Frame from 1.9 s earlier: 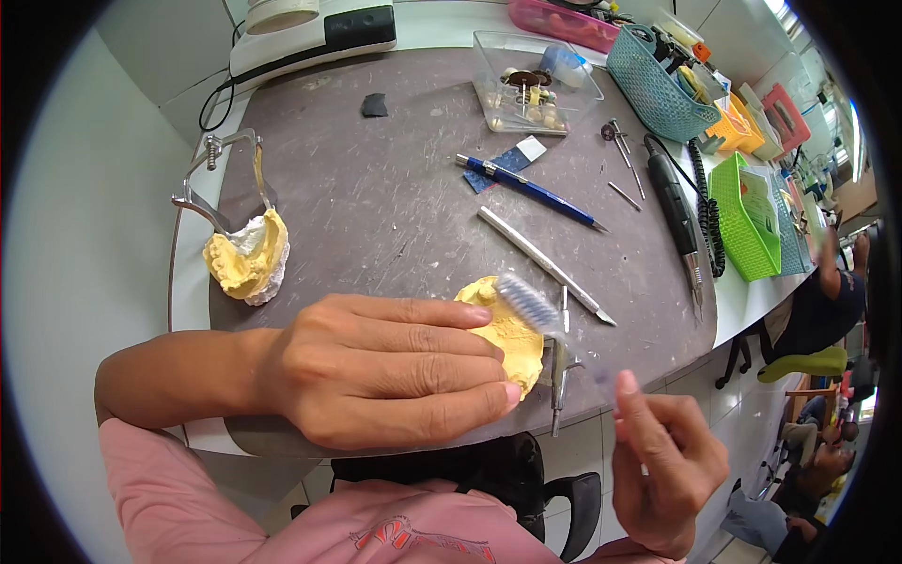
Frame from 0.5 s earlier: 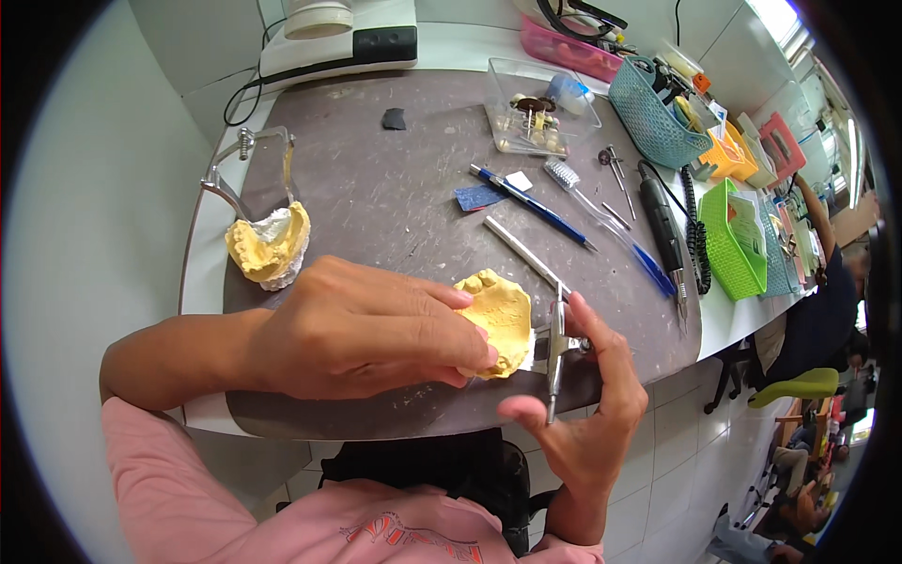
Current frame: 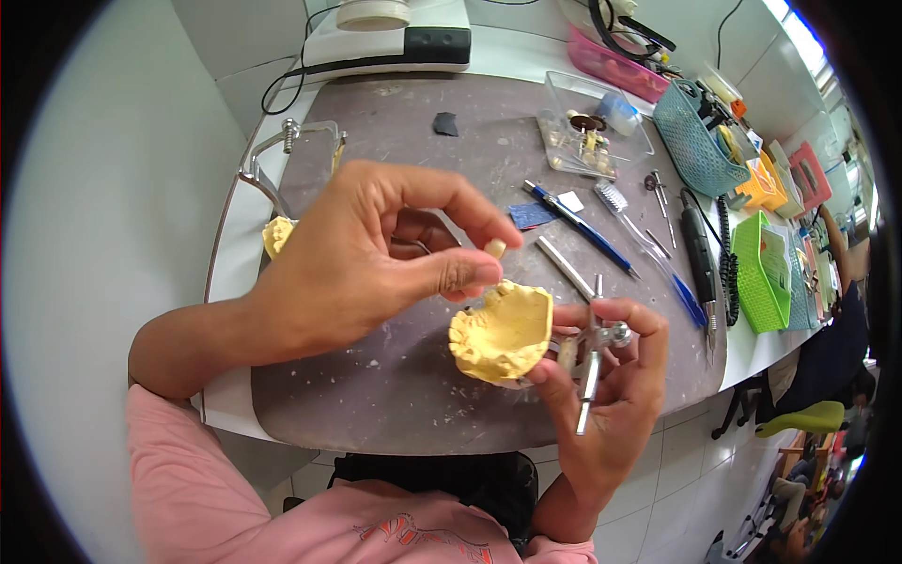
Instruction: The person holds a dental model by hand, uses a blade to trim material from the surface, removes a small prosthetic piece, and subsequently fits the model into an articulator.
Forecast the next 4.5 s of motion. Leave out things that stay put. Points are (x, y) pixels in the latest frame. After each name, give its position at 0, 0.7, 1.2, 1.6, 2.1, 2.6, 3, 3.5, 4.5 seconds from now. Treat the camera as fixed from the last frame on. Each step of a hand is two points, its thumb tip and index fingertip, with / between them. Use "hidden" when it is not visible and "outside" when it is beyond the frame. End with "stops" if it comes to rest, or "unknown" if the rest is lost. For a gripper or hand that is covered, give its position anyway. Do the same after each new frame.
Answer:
small ivory dental bridge: (493, 251) (491, 290) (495, 291) (497, 292) (494, 297) (492, 298) (493, 300) hidden hidden
left hand: (495, 272)/(500, 233) (478, 296)/(483, 280) (487, 298)/(487, 278) (483, 300)/(483, 285) (485, 296)/(476, 287) (480, 299)/(471, 290) (485, 303)/(474, 292) (491, 307)/(481, 298) (490, 313)/(485, 298)
right hand: (522, 363)/(597, 304) (516, 374)/(603, 313) (514, 373)/(602, 316) (511, 373)/(603, 318) (511, 374)/(599, 319) (512, 374)/(597, 321) (507, 377)/(598, 326) (500, 384)/(594, 325) (504, 385)/(595, 329)

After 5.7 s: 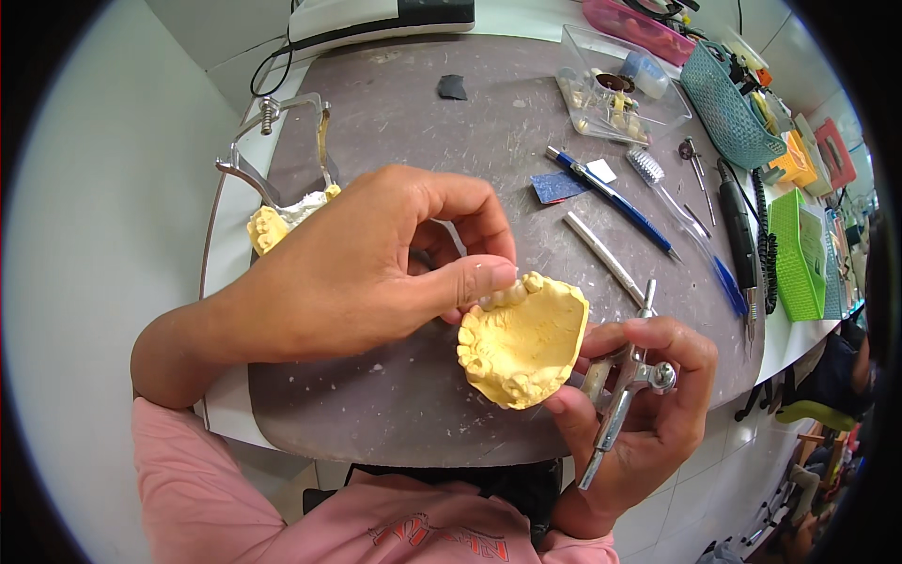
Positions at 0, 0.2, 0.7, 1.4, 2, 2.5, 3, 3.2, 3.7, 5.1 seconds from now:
yellow upper dental model on metal hinge arm: (524, 340) (523, 343) (531, 333) (549, 329) (569, 323) (604, 322) (551, 259) (530, 214) (540, 280) (572, 306)
small ivory dental bridge: (502, 296) (510, 295) (521, 287) (529, 283) (562, 275) (589, 267) (529, 226) (521, 227) (527, 320) (564, 339)
left hand: (509, 300)/(496, 278) (505, 300)/(488, 290) (515, 290)/(501, 286) (524, 279)/(508, 280) (517, 272)/(509, 269) (549, 243)/(559, 225) (549, 259)/(577, 219) (528, 257)/(550, 167) (517, 346)/(581, 193) (553, 359)/(614, 223)
right hand: (525, 394)/(632, 328) (523, 394)/(631, 330) (532, 389)/(647, 305) (582, 373)/(659, 291) (607, 356)/(667, 284) (644, 386)/(713, 316) (528, 442)/(681, 255) (542, 422)/(714, 209) (515, 347)/(584, 226) (573, 349)/(619, 259)

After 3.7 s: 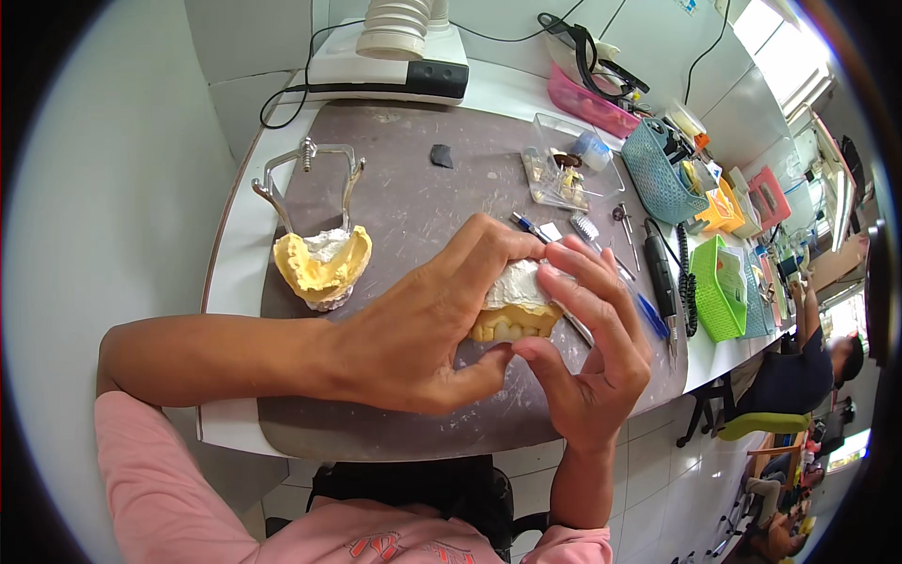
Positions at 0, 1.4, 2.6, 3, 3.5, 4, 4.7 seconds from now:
yellow upper dental model on metal hinge arm: (516, 305) (536, 323) (556, 268) (581, 187) (535, 210) (550, 218) (564, 252)
yellow lower dental model on articulator frame: (323, 265) (323, 265) (331, 286) (404, 329) (406, 337) (405, 338) (409, 347)
small ivory dental bridge: (507, 331) (531, 346) hidden hidden hidden hidden hidden
left hand: (496, 354)/(546, 249) (522, 363)/(567, 267) (317, 182)/(343, 154) (458, 227)/(475, 221) (454, 226)/(456, 255) (461, 223)/(471, 245) (486, 229)/(485, 255)
right hand: (497, 352)/(547, 269) (534, 359)/(568, 291) (575, 288)/(553, 236) (607, 210)/(583, 140) (552, 234)/(538, 165) (568, 248)/(559, 166) (578, 298)/(579, 190)

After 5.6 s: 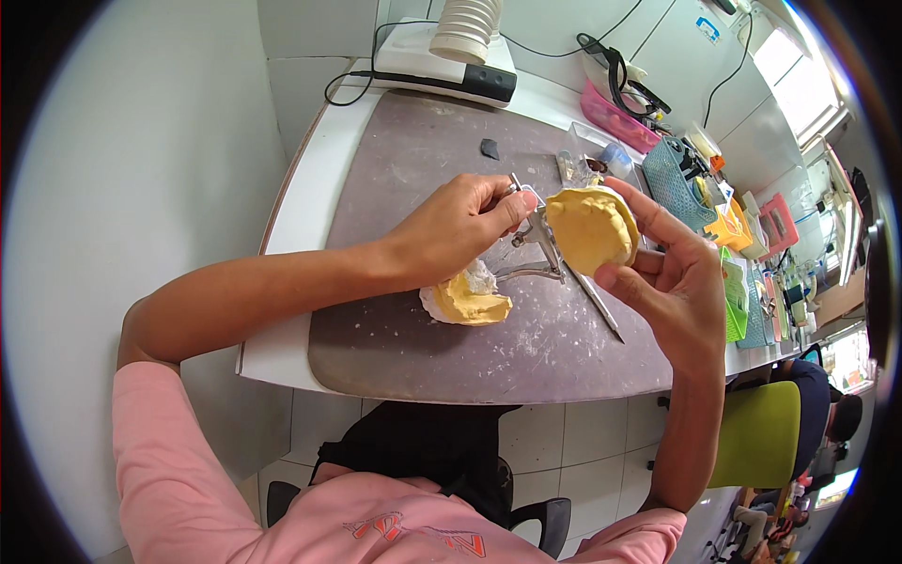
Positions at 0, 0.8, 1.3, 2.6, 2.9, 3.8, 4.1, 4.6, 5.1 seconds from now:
yellow upper dental model on metal hinge arm: (591, 230) (474, 259) (454, 269) (469, 173) (469, 185) (471, 222) stops
yellow lower dental model on articulator frame: (465, 296) (445, 295) (440, 300) (461, 224) (465, 235) (457, 264) (455, 266) (459, 273) (459, 273)
small ivory dental bridge: hidden hidden hidden (473, 193) (472, 211) hidden hidden hidden hidden
blue and red articulating paper strip: hidden hidden hidden (541, 211) (546, 214) (505, 300) (498, 299) stops
left hand: (533, 202)/(511, 229) (485, 143)/(519, 195) (482, 157)/(507, 192) (445, 236)/(487, 139) (449, 253)/(488, 148) (463, 253)/(494, 193) (461, 247)/(492, 193) (470, 249)/(496, 186) (468, 260)/(496, 201)
right hand: (592, 271)/(608, 182) (487, 308)/(483, 213) (481, 326)/(442, 247) (554, 222)/(555, 209) (551, 224)/(554, 212) (503, 279)/(507, 267) (499, 275)/(504, 266) (500, 271)/(502, 265) (502, 266)/(505, 263)

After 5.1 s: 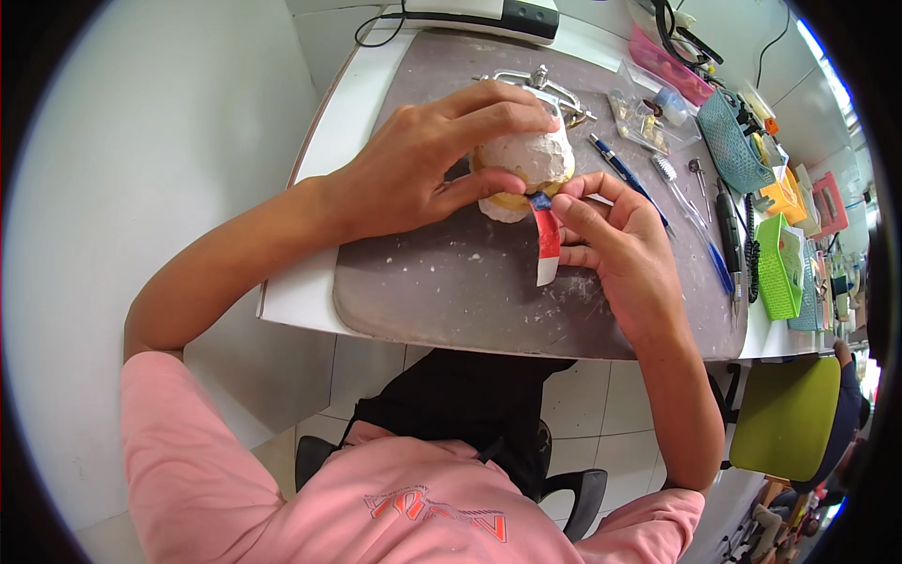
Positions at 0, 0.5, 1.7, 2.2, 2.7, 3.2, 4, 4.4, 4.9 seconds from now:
yellow upper dental model on metal hinge arm: (523, 152) (523, 155) (529, 155) (526, 162) (525, 160) (536, 153) (550, 75) (531, 58) (488, 68)
yellow lower dental model on articulator frame: (507, 206) (507, 206) (507, 206) (507, 206) (507, 206) (507, 206) (544, 144) (575, 156) (594, 159)
blue and red articulating paper strip: (547, 237) (546, 233) (549, 238) (542, 239) (543, 240) (546, 245) (683, 230) stops
left hand: (517, 190)/(547, 124) (508, 226)/(558, 140) (518, 182)/(555, 120) (515, 192)/(552, 126) (511, 189)/(550, 125) (523, 183)/(551, 115) (551, 61)/(553, 58) (515, 21)/(526, 47) (457, 41)/(481, 73)
right hand: (556, 199)/(558, 198) (549, 191)/(554, 193) (553, 201)/(566, 193) (555, 201)/(568, 190) (550, 205)/(573, 193) (552, 206)/(563, 190) (536, 170)/(599, 129) (560, 165)/(612, 136) (588, 175)/(609, 129)

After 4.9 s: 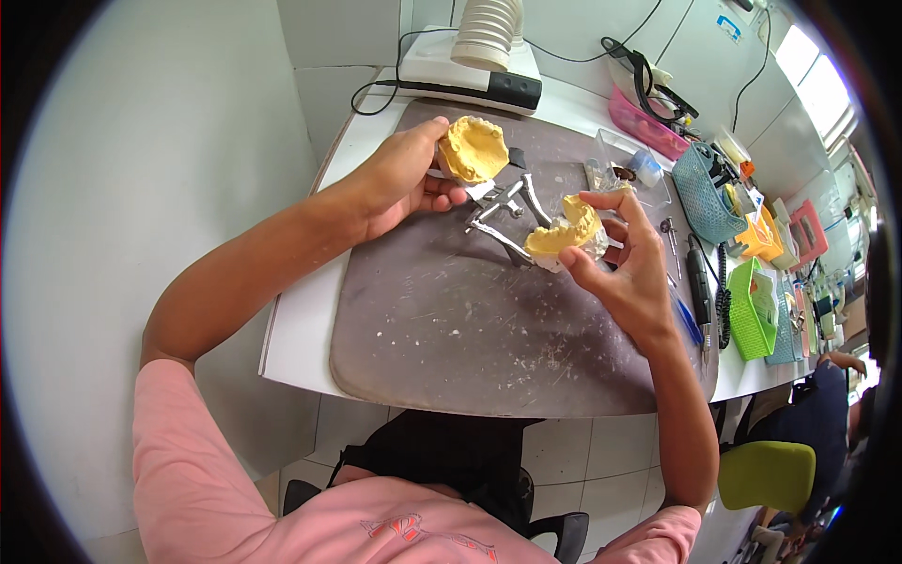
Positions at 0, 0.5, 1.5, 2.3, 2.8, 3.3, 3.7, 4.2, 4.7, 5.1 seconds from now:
black corded rotary handpiece: (699, 293) (708, 296) (723, 301) (784, 455) (706, 446) (656, 422) (642, 429) (635, 436) (624, 430) (619, 431)
thin metal dental bur: hidden hidden (715, 370) hidden hidden (685, 345) (708, 266) (717, 278) (676, 269) hidden
left hand: (446, 120)/(468, 150) (448, 117)/(457, 131) outside (684, 535)/(733, 476) (667, 493)/(686, 460) (647, 470)/(651, 438) (631, 476)/(638, 448) (620, 481)/(629, 450) (612, 478)/(621, 445) (606, 478)/(616, 445)
right hand: (560, 252)/(582, 204) (662, 228)/(664, 195) (717, 300)/(715, 302) (789, 479)/(807, 435) (701, 459)/(706, 431) (692, 327)/(679, 334) (695, 251)/(695, 247) (703, 268)/(698, 257) (677, 253)/(677, 242) (667, 245)/(674, 245)

